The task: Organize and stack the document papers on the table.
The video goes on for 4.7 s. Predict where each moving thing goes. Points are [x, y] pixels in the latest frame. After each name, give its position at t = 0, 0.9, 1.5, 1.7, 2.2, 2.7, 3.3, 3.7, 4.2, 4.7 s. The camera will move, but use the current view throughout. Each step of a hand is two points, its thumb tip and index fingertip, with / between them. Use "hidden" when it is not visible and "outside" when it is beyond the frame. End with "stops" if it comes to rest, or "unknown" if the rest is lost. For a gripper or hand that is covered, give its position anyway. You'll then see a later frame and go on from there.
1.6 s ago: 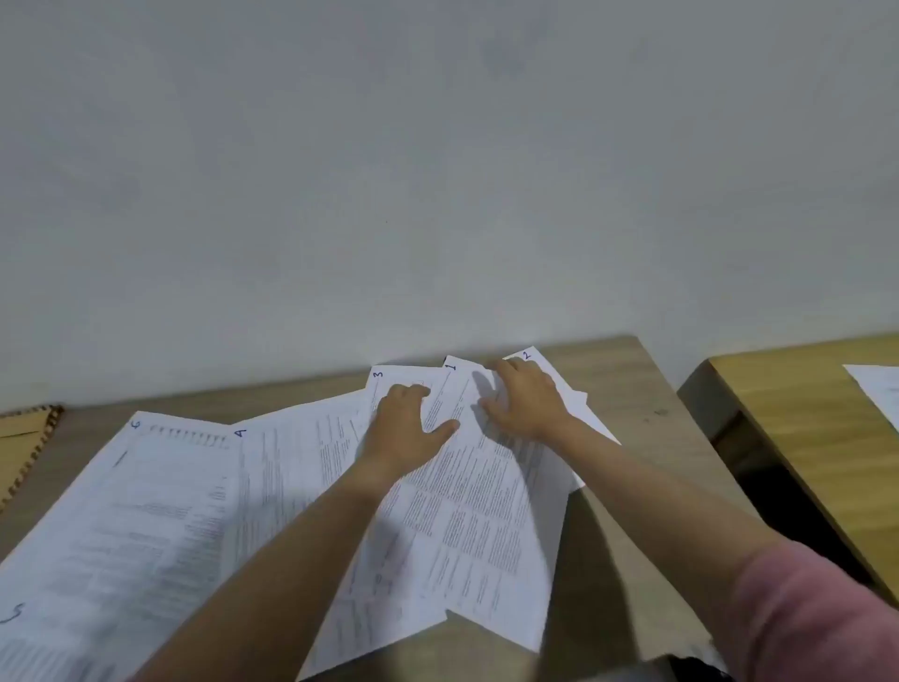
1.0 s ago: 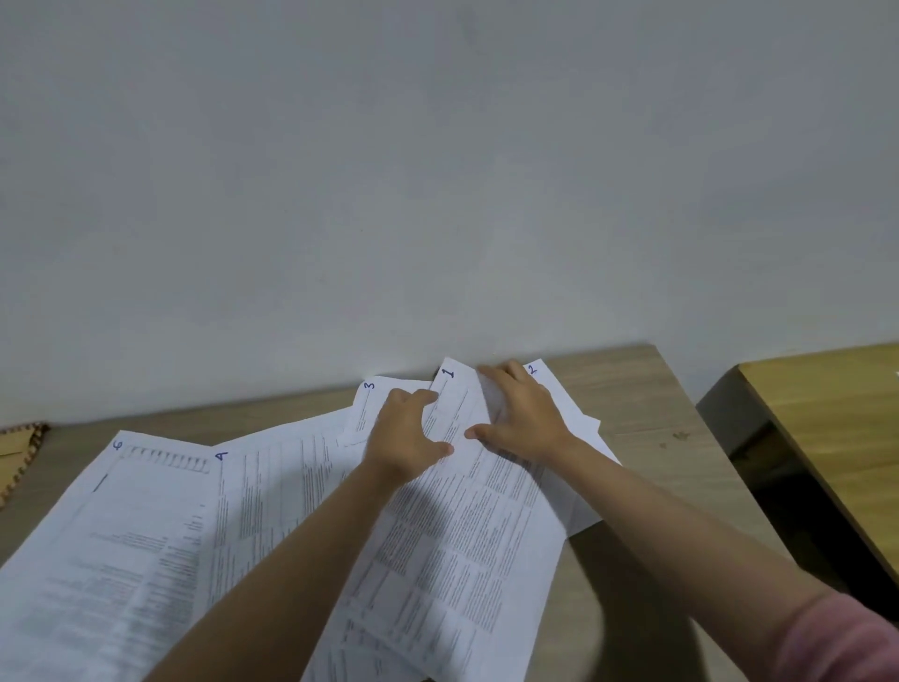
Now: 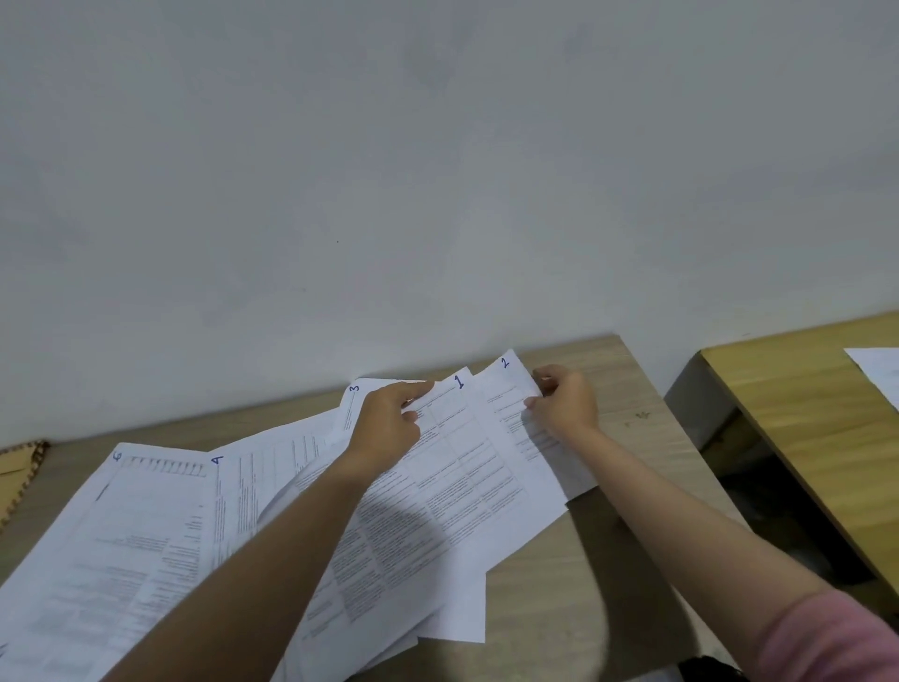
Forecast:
printed sheet numbered 1: [407, 523] [430, 511] [424, 507] [419, 515] [363, 557] [316, 597] [313, 608] [302, 596] [293, 626] [251, 653]
printed sheet numbered 3: [346, 422] [346, 422] [346, 422] [346, 422] [451, 588] [412, 515] [340, 477] hidden hidden hidden
left hand: [405, 417]/[427, 382] [437, 401]/[456, 375] [445, 383]/[456, 364] [436, 390]/[454, 373] [327, 427]/[341, 403] [276, 474]/[283, 444] [287, 469]/[299, 437] [272, 463]/[288, 428] [267, 478]/[281, 439] [218, 494]/[231, 447]
right hand: [529, 401]/[531, 375] [509, 401]/[503, 370] [502, 393]/[499, 362] [500, 398]/[498, 368] [404, 398]/[399, 383] [388, 431]/[405, 391] [403, 449]/[385, 411] [364, 457]/[344, 410] [362, 474]/[334, 421] [301, 482]/[288, 435]

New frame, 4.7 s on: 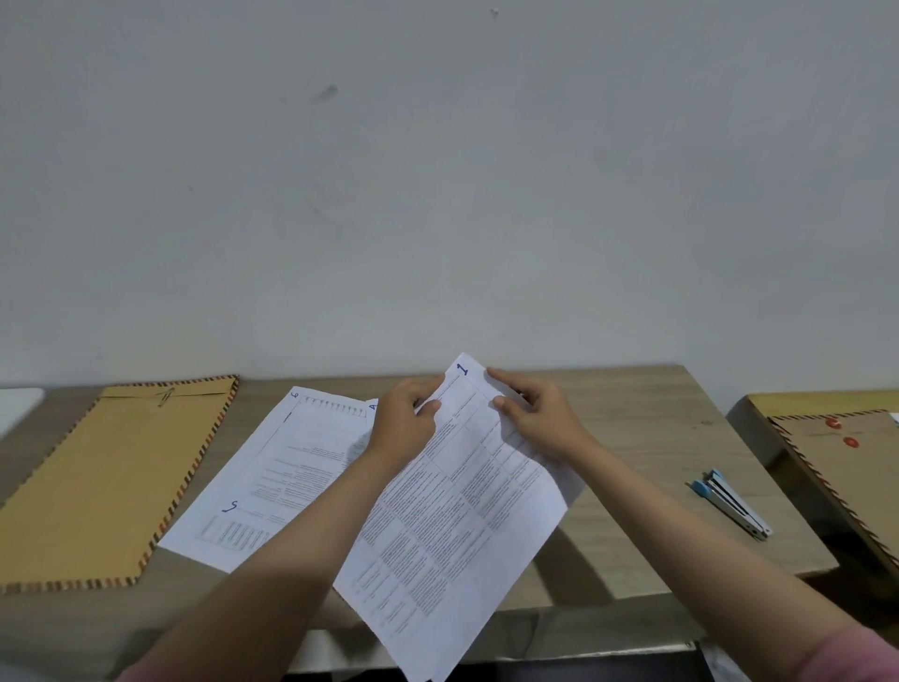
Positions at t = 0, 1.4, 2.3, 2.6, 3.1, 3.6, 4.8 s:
printed sheet numbered 1: [449, 509] [407, 554] [400, 584] [434, 544] [463, 526] [469, 545] [277, 636]
printed sheet numbered 4: [368, 429] [368, 429] [469, 479] [445, 428] hidden hidden hidden
printed sheet numbered 5: [281, 499] [281, 499] [281, 499] [281, 499] [281, 499] [281, 499] [328, 499]
left hand: [435, 402]/[445, 375] [367, 471]/[369, 432] [344, 500]/[341, 466] [379, 457]/[375, 422] [422, 434]/[416, 402] [423, 444]/[424, 414] [200, 556]/[198, 525]
right hand: [495, 401]/[487, 371] [433, 438]/[425, 415] [438, 419]/[414, 402] [446, 408]/[428, 398] [476, 415]/[463, 391] [486, 426]/[471, 400] [273, 498]/[244, 462]

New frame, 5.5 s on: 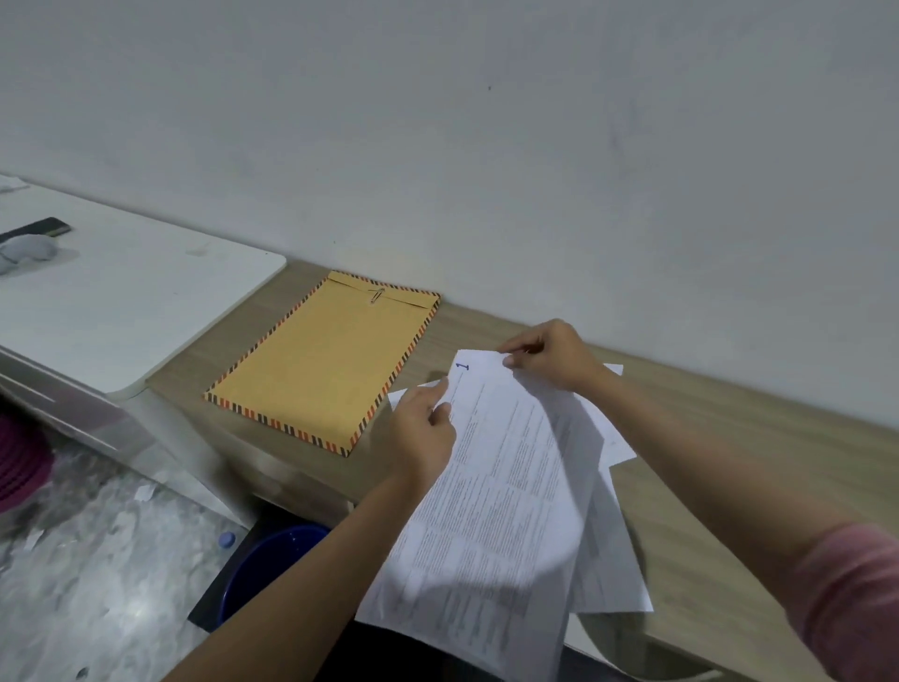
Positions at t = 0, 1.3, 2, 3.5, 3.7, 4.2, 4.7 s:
printed sheet numbered 1: [485, 506] [572, 490] [560, 503] [500, 441] [513, 445] [536, 463] [540, 468]
left hand: [441, 403]/[439, 379] [546, 369]/[546, 339] [547, 391]/[558, 354] [516, 352]/[543, 326] [534, 347]/[548, 315] [555, 361]/[578, 331] [559, 363]/[580, 332]
right hand: [508, 362]/[501, 351] [624, 360]/[618, 331] [622, 388]/[613, 355] [588, 369]/[591, 344] [598, 374]/[605, 344] [622, 381]/[628, 349] [626, 388]/[640, 341]

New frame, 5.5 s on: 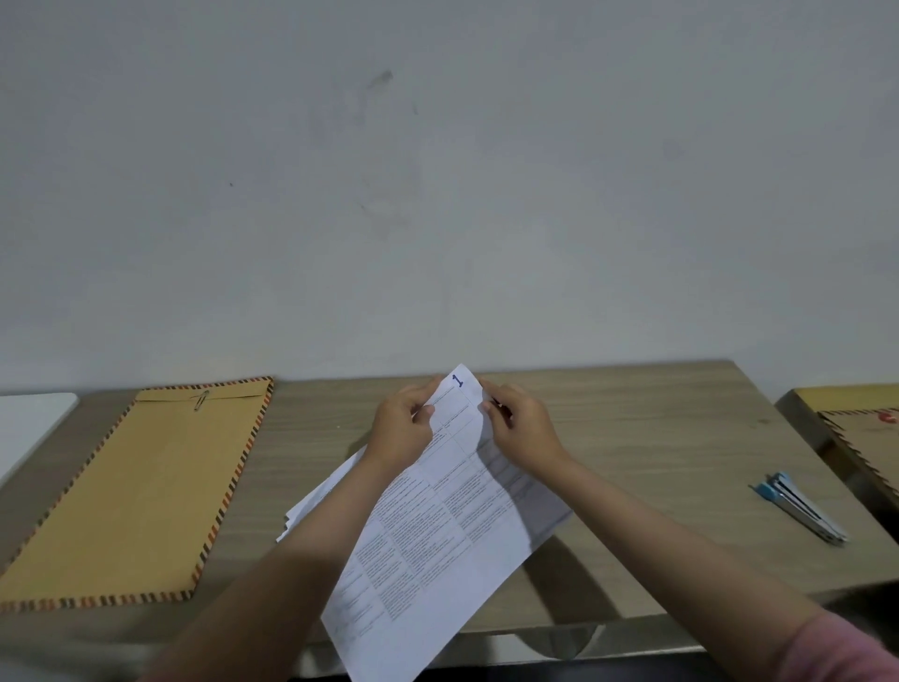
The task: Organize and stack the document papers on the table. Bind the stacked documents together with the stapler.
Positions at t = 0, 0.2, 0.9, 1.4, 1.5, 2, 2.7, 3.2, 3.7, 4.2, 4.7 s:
printed sheet numbered 1: [433, 527] [494, 539] [653, 562] [682, 563] [682, 560] [679, 544] [682, 534] [684, 526] [645, 527] [625, 522] [622, 528]
blue and silver stapler: [801, 508] [801, 508] [787, 500] [790, 483] [787, 478] [774, 469] [784, 471] [767, 464] [766, 459] [769, 467] [774, 473]
left hand: [427, 409]/[443, 377] [477, 428]/[490, 386] [648, 458]/[664, 445] [677, 460]/[691, 449] [675, 457]/[687, 447] [686, 456]/[699, 447] [685, 453]/[702, 444] [686, 451]/[700, 441] [646, 443]/[660, 432] [629, 444]/[648, 434] [568, 442]/[570, 424]
right hand: [487, 403]/[475, 380] [543, 415]/[530, 396] [770, 502]/[787, 477] [765, 494]/[771, 460] [762, 492]/[764, 456] [753, 463]/[751, 455] [744, 477]/[768, 482] [736, 465]/[755, 472] [731, 465]/[739, 451] [726, 470]/[738, 447] [628, 458]/[627, 428]

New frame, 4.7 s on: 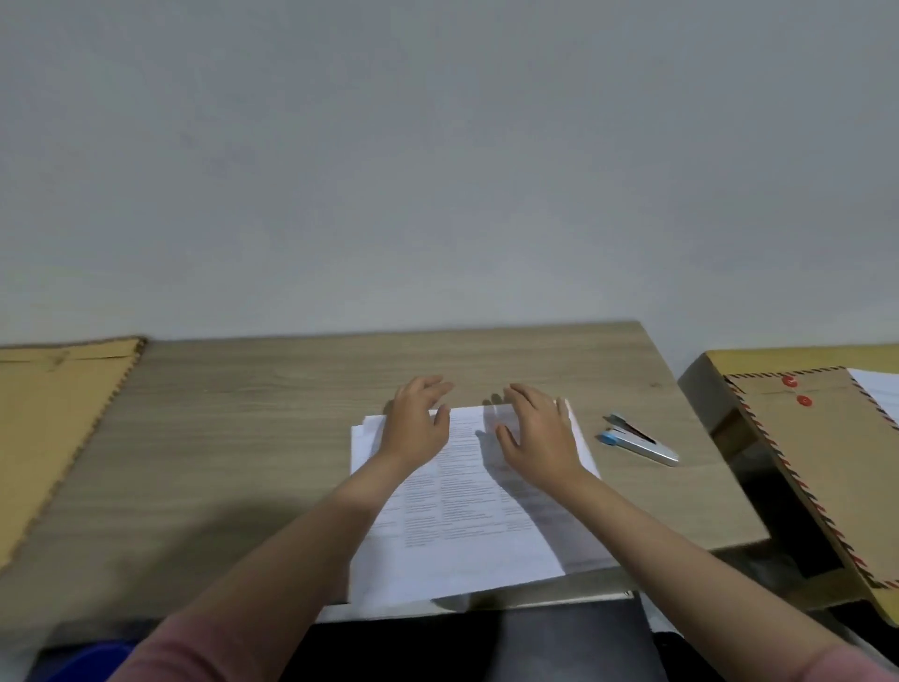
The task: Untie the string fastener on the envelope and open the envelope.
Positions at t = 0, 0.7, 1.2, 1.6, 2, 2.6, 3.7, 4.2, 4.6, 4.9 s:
printed sheet numbered 1: [471, 499] [515, 490] stops
yellow string-tie envelope with striped border: [49, 429] outside outside outside [21, 550] [43, 538] [31, 544] [13, 566] outside outside
left hand: [442, 409]/[452, 389] outside outside [87, 466]/[76, 428] [129, 463]/[123, 417] [131, 463]/[124, 417] [147, 459]/[143, 409] [126, 481]/[142, 425] [125, 481]/[140, 425] [120, 493]/[143, 431]
right hand: [500, 426]/[507, 394] [32, 438]/[74, 402] [46, 474]/[85, 437] [115, 545]/[165, 489] [150, 453]/[163, 433] [173, 420]/[171, 421] [213, 446]/[201, 449] [202, 444]/[213, 427] [182, 414]/[198, 412] [163, 372]/[181, 375]

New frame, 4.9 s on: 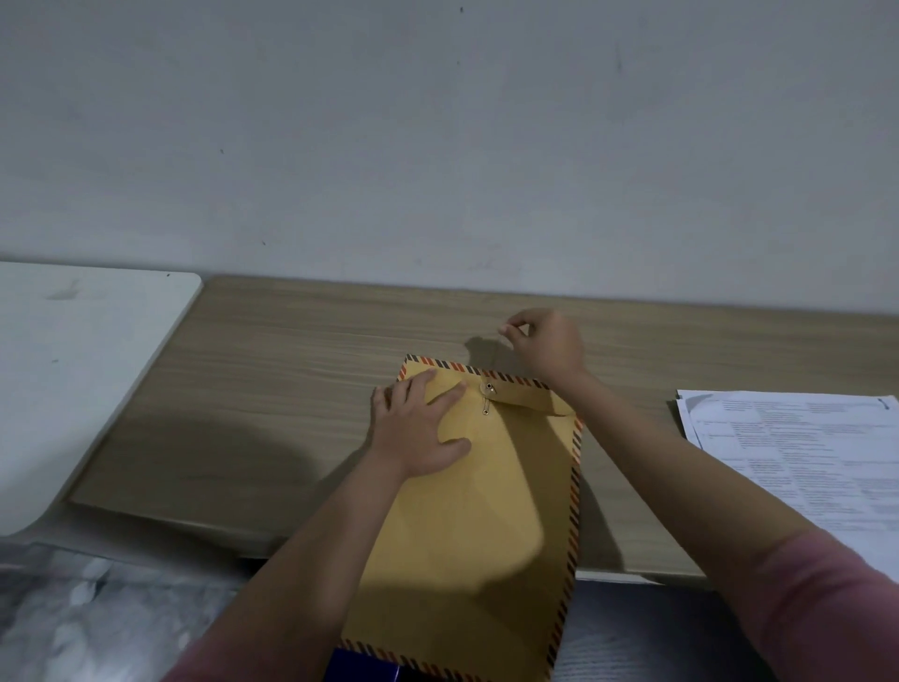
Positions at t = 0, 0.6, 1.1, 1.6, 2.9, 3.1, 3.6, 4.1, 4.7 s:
yellow string-tie envelope with striped border: [471, 509] [484, 507] [484, 508] [425, 499] [420, 446] [424, 440] [420, 430] [453, 440] [484, 447]
left hand: [469, 440]/[462, 379] [484, 436]/[457, 368] [483, 437]/[457, 371] [463, 425]/[478, 377] [505, 450]/[488, 391] [504, 452]/[495, 396] [556, 454]/[507, 402] [590, 467]/[511, 403] [579, 471]/[590, 443]
right hand: [501, 323]/[506, 327] [518, 401]/[519, 411] [530, 396]/[532, 386] [526, 401]/[524, 390] [581, 446]/[565, 408] [581, 459]/[567, 435] [660, 469]/[637, 439] [642, 471]/[606, 449] [662, 480]/[626, 457]

